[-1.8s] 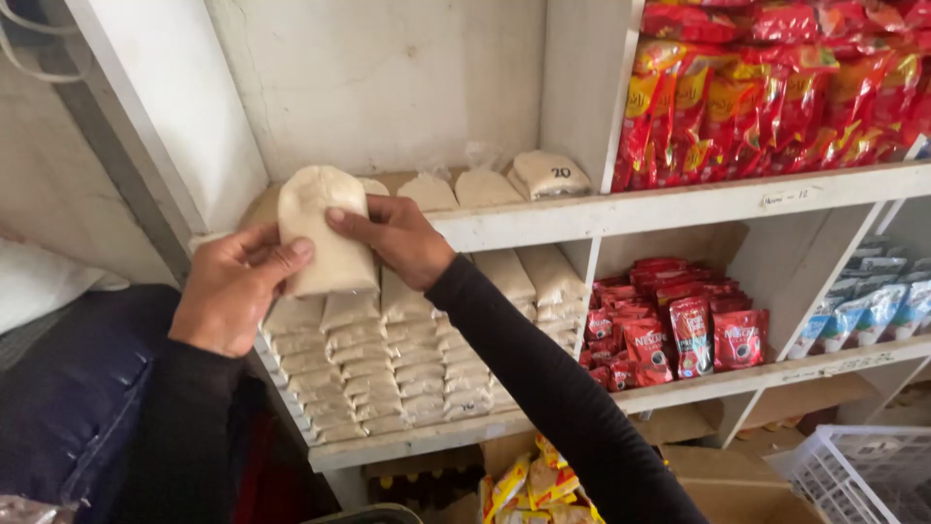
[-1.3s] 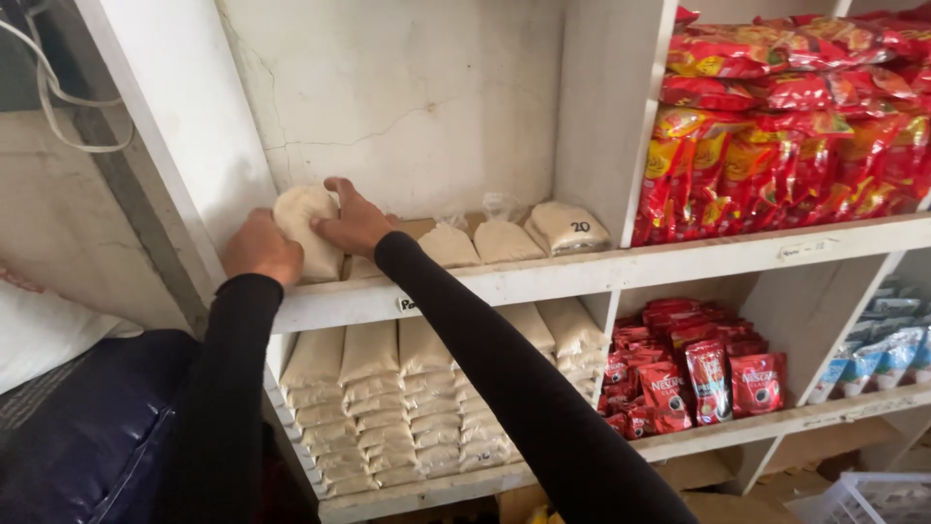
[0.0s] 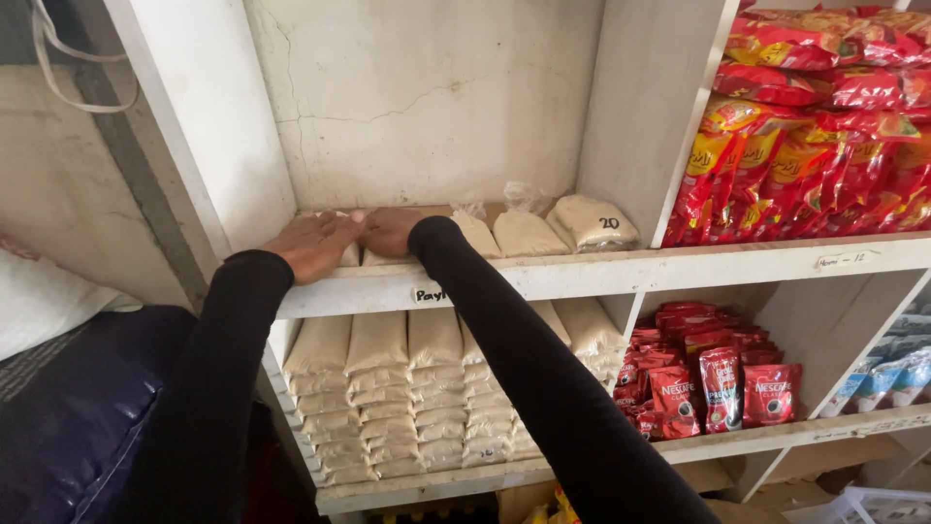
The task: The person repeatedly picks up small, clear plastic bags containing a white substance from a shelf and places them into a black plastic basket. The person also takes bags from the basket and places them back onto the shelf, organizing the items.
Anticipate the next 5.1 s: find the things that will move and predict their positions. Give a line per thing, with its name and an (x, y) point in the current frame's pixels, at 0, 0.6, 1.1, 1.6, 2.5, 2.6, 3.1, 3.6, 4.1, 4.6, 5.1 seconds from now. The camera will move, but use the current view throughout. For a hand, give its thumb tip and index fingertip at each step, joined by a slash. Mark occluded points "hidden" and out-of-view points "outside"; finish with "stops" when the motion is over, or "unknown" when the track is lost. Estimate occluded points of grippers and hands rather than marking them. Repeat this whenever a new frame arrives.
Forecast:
small clear bag of white sugar: (337, 237) (294, 258) stops
left hand: (360, 219)/(351, 217) (306, 200)/(300, 203) outside outside outside outside outside outside outside outside outside
right hand: (352, 233)/(359, 240) (341, 234)/(336, 218) (330, 464)/(316, 457) outside outside outside outside outside outside outside outside

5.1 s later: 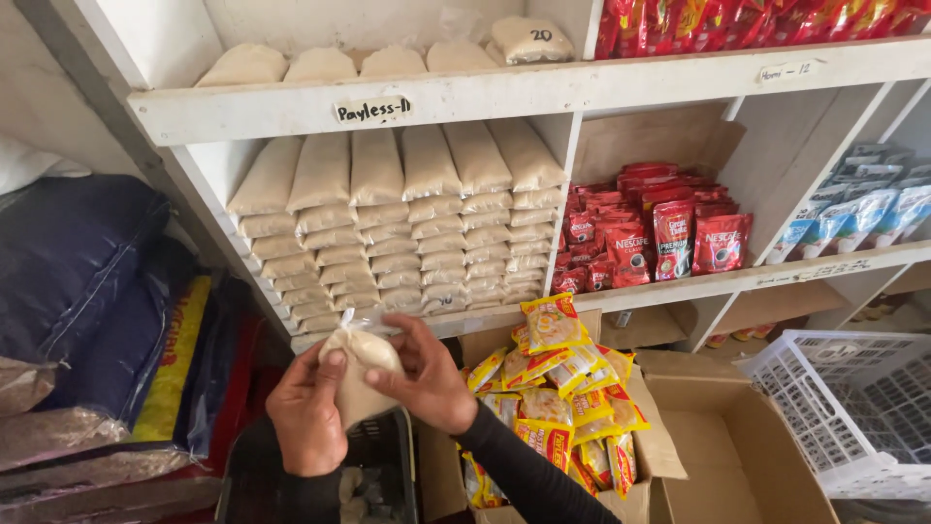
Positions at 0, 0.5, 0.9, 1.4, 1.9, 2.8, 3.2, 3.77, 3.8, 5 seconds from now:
small clear bag of white sugar: (242, 67) (242, 67) (242, 67) (242, 67) (242, 67) (242, 67) (242, 67) (242, 67) (242, 67) (226, 34)
small knotted clear bag of white sugar: (359, 376) (367, 365) (344, 319) (327, 300) (310, 203) (241, 35) (252, 66) (264, 1) (274, 4) (301, 7)
left hand: (338, 354)/(340, 339) (330, 340)/(342, 326) (333, 329)/(349, 327) (302, 286)/(305, 282) (298, 214)/(310, 224) (209, 19)/(197, 31) (222, 47)/(208, 62) outside outside outside/(222, 2)
right hand: (371, 369)/(379, 332) (364, 345)/(362, 330) (356, 320)/(354, 309) (330, 285)/(352, 240) (318, 181)/(315, 174) (239, 9)/(259, 2) (262, 46)/(272, 14) outside outside outside

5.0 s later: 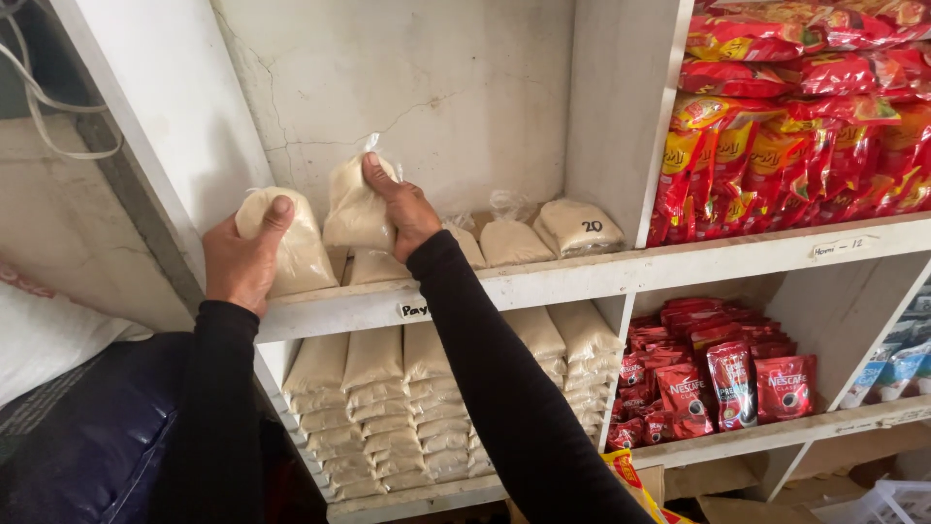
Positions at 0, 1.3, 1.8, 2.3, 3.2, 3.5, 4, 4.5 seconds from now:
small clear bag of white sugar: (288, 242) (325, 269) (325, 269) (325, 269) (331, 250) (323, 230) (305, 223) (314, 237)
small knotted clear bag of white sugar: (361, 204) (360, 212) (326, 195) (319, 204) (376, 175) (384, 179) stops
left hand: (296, 210)/(286, 207) (310, 196)/(299, 220) (321, 193)/(318, 210) (306, 188)/(309, 194) (342, 257)/(320, 246) (334, 230)/(305, 216) (306, 204)/(284, 196) (310, 194)/(308, 213)
right hand: (370, 157)/(348, 174) (366, 165)/(358, 172) (341, 192)/(337, 200) (330, 213)/(333, 205) (381, 180)/(396, 167) (387, 163)/(400, 159) (397, 164)/(404, 157) (391, 157)/(393, 152)

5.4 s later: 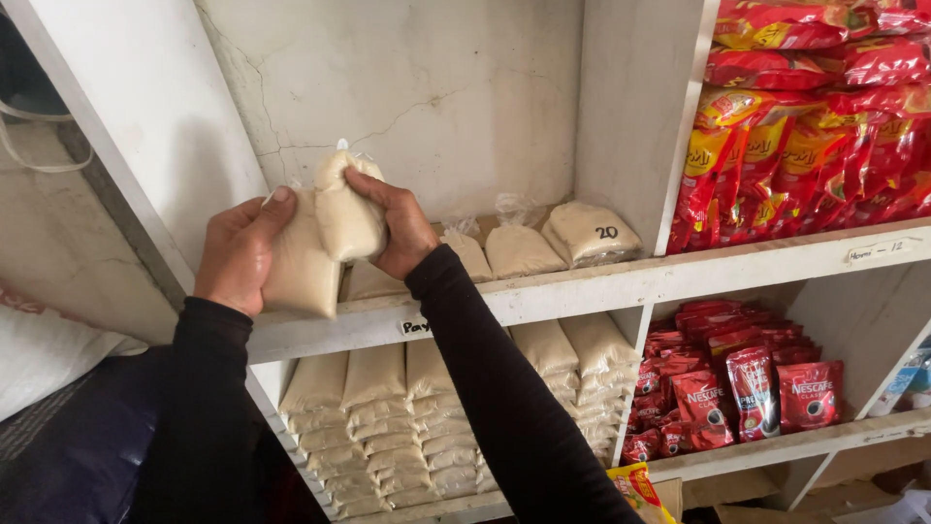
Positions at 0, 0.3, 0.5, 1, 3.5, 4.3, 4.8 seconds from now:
small clear bag of white sugar: (301, 256) (305, 257) (317, 273) (293, 284) stops
small knotted clear bag of white sugar: (348, 208) (368, 215) (371, 212) (352, 207) hidden hidden hidden
left hand: (286, 194)/(303, 210) (296, 205)/(287, 234) (317, 236)/(296, 253) (321, 209)/(313, 231) outside outside outside
right hand: (352, 169)/(321, 175) (380, 181)/(375, 185) (382, 188)/(387, 191) (361, 176)/(354, 172) (367, 460)/(376, 413) outside outside

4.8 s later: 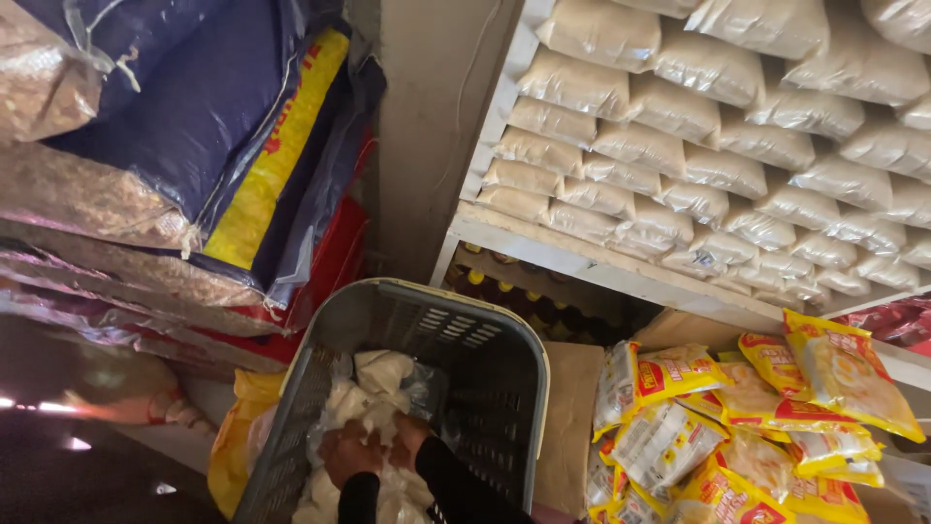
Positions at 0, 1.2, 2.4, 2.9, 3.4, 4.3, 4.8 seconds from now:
small knotted clear bag of white sugar: (378, 426) (615, 481) outside outside outside outside outside
left hand: (380, 435)/(363, 431) (605, 475)/(578, 428) (894, 504)/(822, 464) outside/(872, 442) outside/(930, 494) outside outside
right hand: (394, 407)/(384, 425) (678, 484)/(634, 431) outside/(889, 494) outside outside outside outside

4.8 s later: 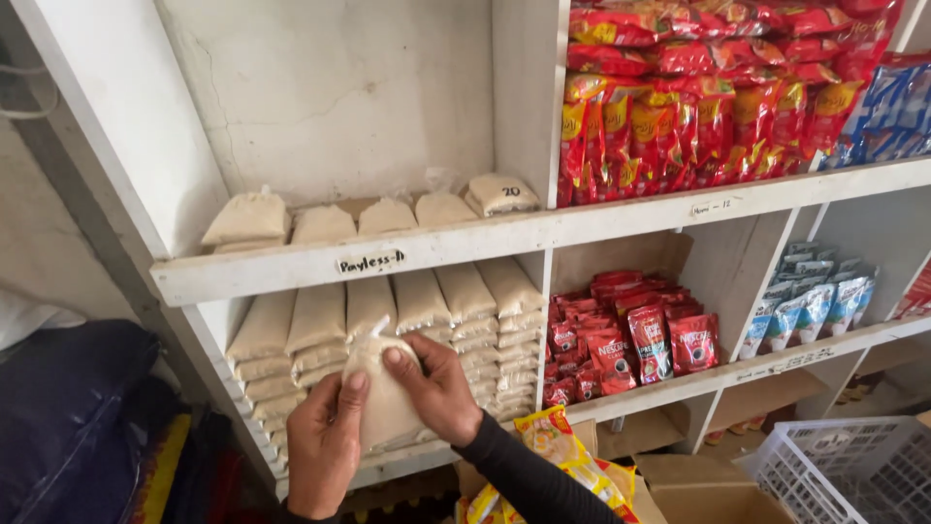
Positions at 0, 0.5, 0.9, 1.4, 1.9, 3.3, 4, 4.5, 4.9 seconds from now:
small knotted clear bag of white sugar: (384, 393) (329, 212) (329, 208) (328, 213) (328, 208) (312, 217) (312, 217) hidden hidden
left hand: (352, 375)/(363, 380) (309, 186)/(299, 202) (309, 184)/(298, 205) (301, 196)/(290, 185) (310, 237)/(320, 226) (255, 206)/(255, 199) (222, 323)/(206, 297) outside outside
right hand: (388, 355)/(378, 359) (333, 196)/(327, 193) (331, 182)/(348, 200) (342, 176)/(358, 164) (352, 229)/(343, 208) (330, 211)/(324, 188) (322, 212)/(319, 186) outside outside

